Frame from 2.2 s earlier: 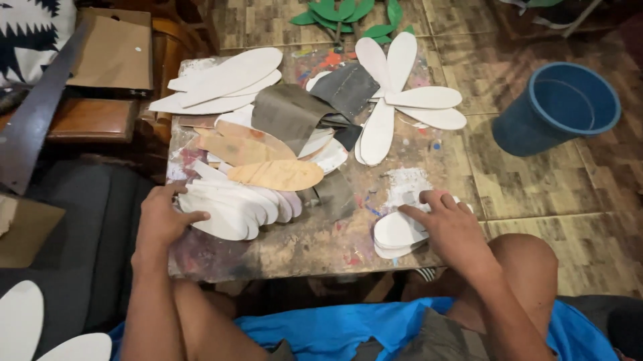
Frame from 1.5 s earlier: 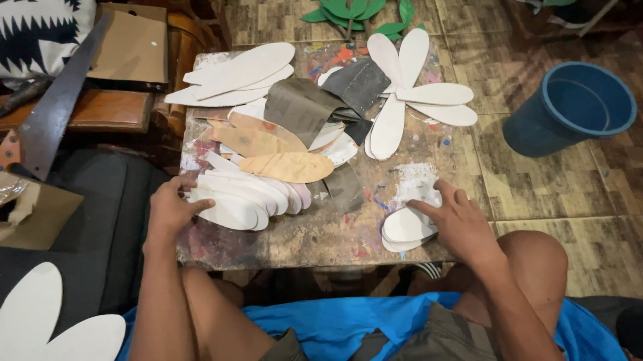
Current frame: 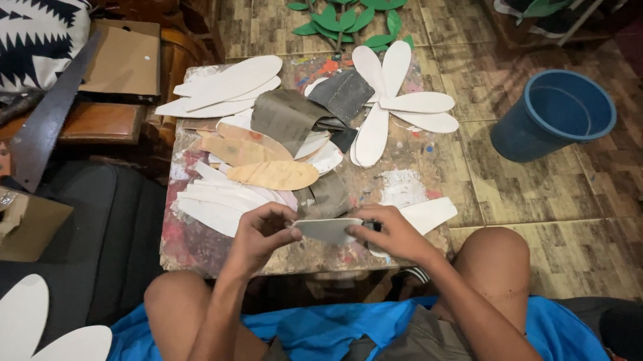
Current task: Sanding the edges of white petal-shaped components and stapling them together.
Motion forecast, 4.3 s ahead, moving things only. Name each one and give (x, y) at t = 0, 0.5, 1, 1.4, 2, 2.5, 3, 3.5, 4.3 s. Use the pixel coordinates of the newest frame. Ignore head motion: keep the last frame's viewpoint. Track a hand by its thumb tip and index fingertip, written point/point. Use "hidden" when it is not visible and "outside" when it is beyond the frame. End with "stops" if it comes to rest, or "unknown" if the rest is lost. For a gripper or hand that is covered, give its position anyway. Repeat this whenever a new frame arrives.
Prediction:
small dark sandpaper piece: (371, 225) (377, 221) (375, 220) (370, 226) (350, 234) (373, 219) (367, 225) (365, 230) (349, 233)
white petal cutout: (328, 230) (330, 226) (329, 218) (328, 217) (314, 215) (332, 212) (324, 220) (325, 224) (314, 218)
left hand: (307, 234)/(299, 217) (296, 224)/(292, 220) (286, 206)/(284, 213) (286, 204)/(283, 206) (278, 197)/(278, 198) (268, 201)/(266, 189) (279, 204)/(280, 200) (282, 210)/(285, 213) (268, 195)/(272, 205)
right hand: (348, 232)/(345, 231) (351, 224)/(354, 229) (350, 219)/(356, 225) (347, 221)/(354, 226) (328, 225)/(341, 231) (347, 217)/(353, 221) (344, 223)/(355, 226) (344, 229)/(359, 234) (331, 228)/(344, 232)

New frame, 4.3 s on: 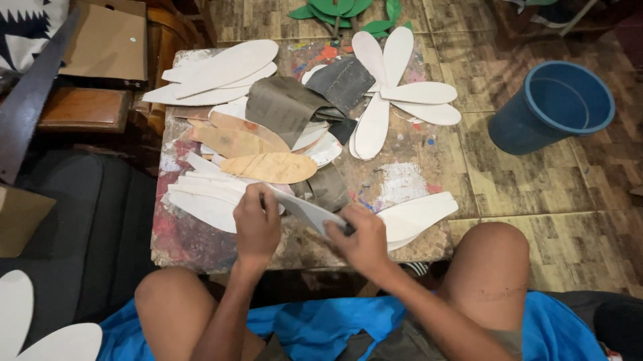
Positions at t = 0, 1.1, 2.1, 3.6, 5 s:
small dark sandpaper piece: (348, 230) (367, 182) (332, 179) (453, 204) (323, 212)
white petal cutout: (311, 214) (346, 173) (311, 177) hidden hidden
small stack of white petals: (412, 219) (412, 219) (412, 219) (422, 215) (266, 234)
folded olive sandpaper sheet: (283, 107) (283, 107) (268, 101) (254, 86) (254, 86)
tan wooden petal: (268, 167) (264, 164) (247, 159) (252, 154) (252, 154)
fanned pile of petal cutouts: (209, 194) (203, 191) (186, 191) stops
left hand: (264, 190)/(268, 200) (281, 194)/(281, 190) (264, 189)/(262, 183) (416, 248)/(406, 205) (315, 222)/(309, 217)
right hand: (329, 224)/(342, 228) (357, 183)/(360, 183) (315, 184)/(318, 166) (430, 190)/(459, 206) (336, 217)/(333, 201)

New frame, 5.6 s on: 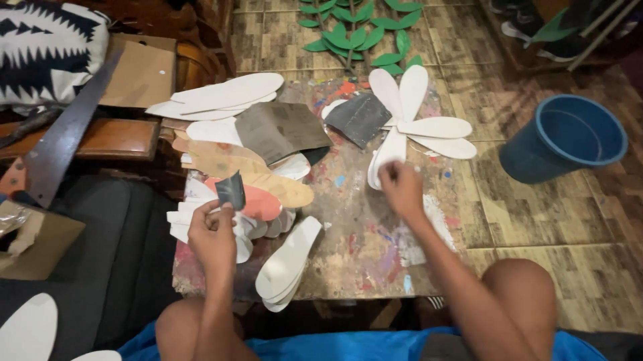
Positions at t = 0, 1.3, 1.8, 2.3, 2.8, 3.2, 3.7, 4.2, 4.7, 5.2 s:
small dark sandpaper piece: (231, 191) (259, 196) stops
small stack of white petals: (287, 263) (287, 263) (287, 263) (287, 263) (301, 246) (263, 232) (229, 194) (230, 218) stops
white petal cutout: hidden hidden hidden hidden hidden (291, 284) (291, 284) (307, 267) (231, 198) (229, 215)
white petal cutout: (435, 127) (435, 127) (435, 127) (447, 136) (450, 158) (442, 186) (426, 211) (420, 209) (418, 210) (427, 229)
white petal cutout: (444, 146) (444, 146) (444, 146) (455, 156) (457, 169) (456, 196) (434, 222) (416, 220) (412, 203) (397, 207)
left hand: (228, 208)/(221, 205) (251, 205)/(245, 199) (252, 207)/(240, 201) (272, 205)/(232, 198) (310, 265)/(286, 243) (283, 240)/(257, 240) (254, 207)/(217, 194) (323, 280)/(292, 259) (244, 214)/(222, 211) (272, 227)/(265, 223)
right hand: (383, 169)/(383, 171) (307, 150)/(318, 137) (392, 117)/(403, 107) (388, 146)/(411, 131) (389, 164)/(411, 142) (398, 156)/(424, 151) (409, 180)/(436, 174) (416, 172)/(436, 166) (421, 188)/(428, 172) (412, 198)/(407, 173)

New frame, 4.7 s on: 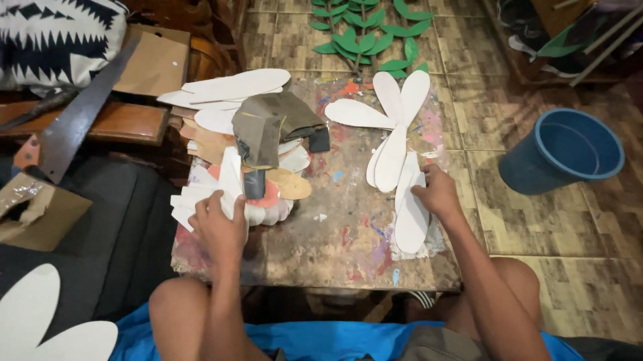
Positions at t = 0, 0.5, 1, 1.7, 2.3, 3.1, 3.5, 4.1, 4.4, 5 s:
white petal cutout: (231, 183) (228, 199) stops
white petal cutout: (410, 206) (414, 219) (426, 215) (393, 176) (408, 232) (406, 248) stops
white petal cutout: (405, 199) (386, 197) (318, 229) (336, 253) (313, 243) stops
left hand: (242, 198)/(222, 195) (268, 211)/(261, 207) (307, 218)/(308, 214) (350, 264)/(339, 235) (327, 257)/(330, 237) (332, 260)/(328, 237) (330, 260)/(326, 238) (332, 258)/(330, 240) (333, 258)/(331, 240) (393, 332)/(380, 326)
right hand: (415, 186)/(424, 171) (405, 193)/(402, 170) (425, 188)/(429, 171) (419, 172)/(432, 161) (434, 206)/(440, 191) (367, 257)/(366, 243) (371, 259)/(367, 245) (370, 257)/(366, 242) (371, 258)/(366, 243) (425, 203)/(425, 200)

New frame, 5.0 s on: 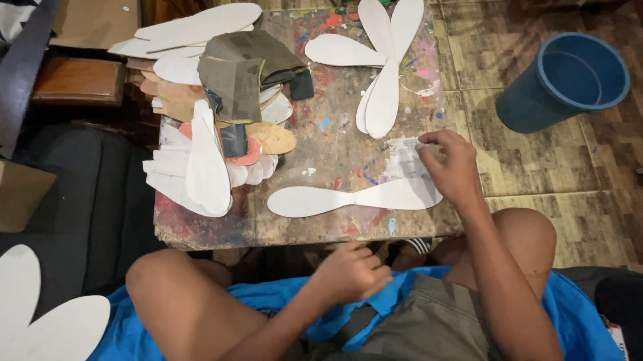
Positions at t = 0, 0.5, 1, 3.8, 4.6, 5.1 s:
left hand: (391, 279)/(378, 274) (393, 277)/(376, 280) (371, 232)/(351, 199) (404, 336)/(410, 312) unknown

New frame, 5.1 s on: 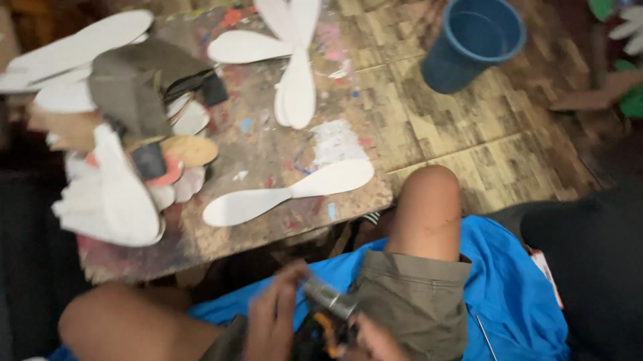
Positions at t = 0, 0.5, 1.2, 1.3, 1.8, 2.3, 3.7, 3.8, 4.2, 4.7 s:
metal staple gun: (327, 313) (352, 194) (319, 184) (314, 182) (313, 186) (312, 187) (304, 190) stops
left hand: (287, 295)/(302, 269) (274, 235)/(276, 203) (270, 231)/(283, 203) (268, 232)/(283, 203) (262, 236)/(283, 204) (260, 238)/(282, 204) (266, 233)/(283, 201) stops
right hand: (349, 325)/(341, 308) (360, 216)/(354, 206) (327, 190)/(323, 181) (327, 189)/(321, 179) (328, 193)/(322, 184) (329, 194)/(321, 186) (306, 208)/(333, 191) stops

